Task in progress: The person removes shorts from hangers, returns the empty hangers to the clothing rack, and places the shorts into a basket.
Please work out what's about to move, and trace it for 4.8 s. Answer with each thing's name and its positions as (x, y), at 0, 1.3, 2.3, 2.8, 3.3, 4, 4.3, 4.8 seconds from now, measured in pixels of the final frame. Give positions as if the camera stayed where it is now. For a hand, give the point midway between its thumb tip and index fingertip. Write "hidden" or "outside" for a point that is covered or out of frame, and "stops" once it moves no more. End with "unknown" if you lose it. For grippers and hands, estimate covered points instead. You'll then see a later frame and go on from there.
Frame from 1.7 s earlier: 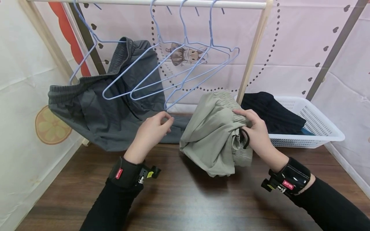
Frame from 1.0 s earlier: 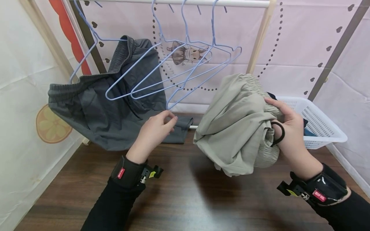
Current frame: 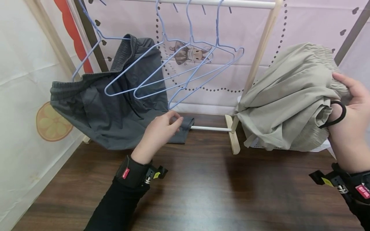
beige shorts: (291, 99) (285, 98) (275, 109) (275, 109) (276, 113) (278, 113) (284, 113) (284, 113)
left hand: (175, 119) (176, 119) (177, 119) (177, 120) (177, 120) (171, 126) (164, 127) (149, 120)
right hand: (318, 86) (299, 86) (279, 109) (267, 116) (262, 125) (262, 127) (261, 123) (259, 117)

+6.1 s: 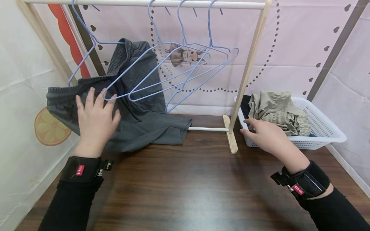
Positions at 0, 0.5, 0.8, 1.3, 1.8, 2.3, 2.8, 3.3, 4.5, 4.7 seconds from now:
dark gray shorts: (119, 106) (119, 106) (119, 106) (116, 107) (120, 108) (121, 105) (123, 102) (127, 101) (141, 112) (143, 114)
blue wire hanger: (97, 58) (97, 58) (97, 58) (98, 57) (99, 58) (96, 55) (97, 51) (105, 48) (127, 76) (133, 80)
left hand: (110, 103) (87, 89) (67, 84) (63, 87) (69, 91) (66, 90) (68, 86) (73, 83) (95, 107) (98, 111)
right hand: (233, 125) (232, 126) (231, 128) (227, 129) (222, 134) (220, 135) (219, 135) (217, 132) (218, 129) (219, 128)

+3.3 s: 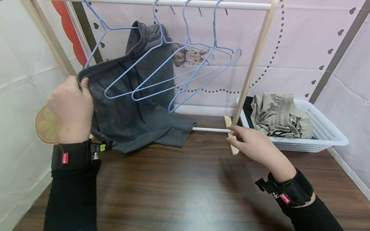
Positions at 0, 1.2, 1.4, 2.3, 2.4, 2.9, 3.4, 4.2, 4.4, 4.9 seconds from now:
dark gray shorts: (131, 99) (144, 111) (145, 113) (156, 122) (158, 123) (169, 128) (176, 131) (186, 135) (187, 135) (190, 137)
blue wire hanger: (109, 46) (130, 75) (136, 79) (158, 99) (162, 100) (173, 109) (182, 111) (195, 117) (197, 117) (202, 120)
left hand: (75, 80) (97, 106) (100, 109) (120, 112) (123, 113) (131, 121) (139, 123) (152, 126) (153, 126) (155, 128)

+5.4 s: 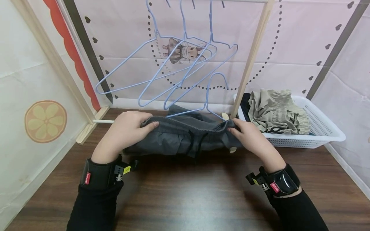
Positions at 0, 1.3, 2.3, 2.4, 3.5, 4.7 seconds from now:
dark gray shorts: (187, 135) (194, 140) (194, 142) (194, 142) (195, 148) (197, 149)
blue wire hanger: (202, 117) (212, 122) (214, 119) (214, 119) (215, 119) (204, 114)
left hand: (147, 126) (157, 129) (154, 120) (153, 118) (152, 123) (138, 112)
right hand: (220, 128) (217, 119) (222, 116) (224, 115) (221, 117) (220, 117)

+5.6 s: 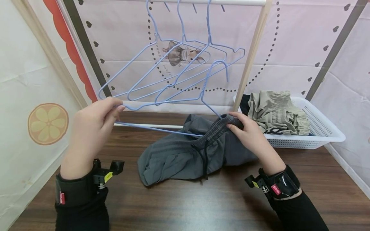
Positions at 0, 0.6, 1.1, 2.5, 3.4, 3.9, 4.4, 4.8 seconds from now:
blue wire hanger: (190, 110) (180, 104) (172, 97) (111, 56) (69, 58) (64, 62) (97, 57) (107, 52)
left hand: (117, 107) (101, 105) (92, 103) (46, 91) (20, 107) (15, 109) (41, 94) (53, 86)
right hand: (220, 119) (222, 120) (224, 122) (225, 125) (223, 127) (223, 128) (222, 130) (220, 131)

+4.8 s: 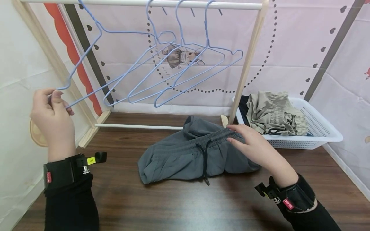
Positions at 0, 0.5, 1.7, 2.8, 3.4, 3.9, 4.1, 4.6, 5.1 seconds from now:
blue wire hanger: (107, 55) (122, 56) (130, 63) stops
left hand: (55, 89) (68, 85) (75, 87) (73, 84) (103, 89) (120, 108) (128, 115) (145, 123) (154, 121)

